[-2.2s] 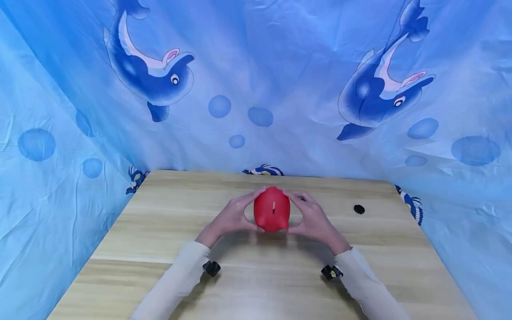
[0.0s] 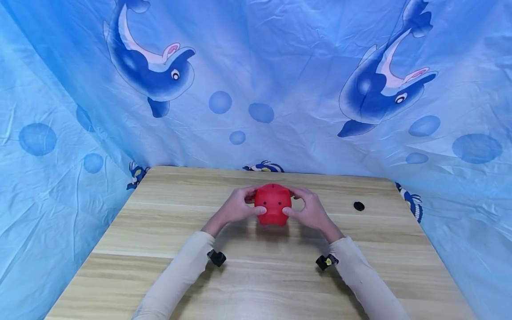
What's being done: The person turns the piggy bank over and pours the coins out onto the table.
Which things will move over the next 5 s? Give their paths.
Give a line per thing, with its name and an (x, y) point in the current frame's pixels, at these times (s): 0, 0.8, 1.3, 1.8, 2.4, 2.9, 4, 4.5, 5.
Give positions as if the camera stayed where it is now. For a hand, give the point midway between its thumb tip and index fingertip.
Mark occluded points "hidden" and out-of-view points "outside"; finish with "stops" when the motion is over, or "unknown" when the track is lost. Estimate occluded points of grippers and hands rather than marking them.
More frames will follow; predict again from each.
silver coin: hidden hidden (258, 282) (248, 316) stops

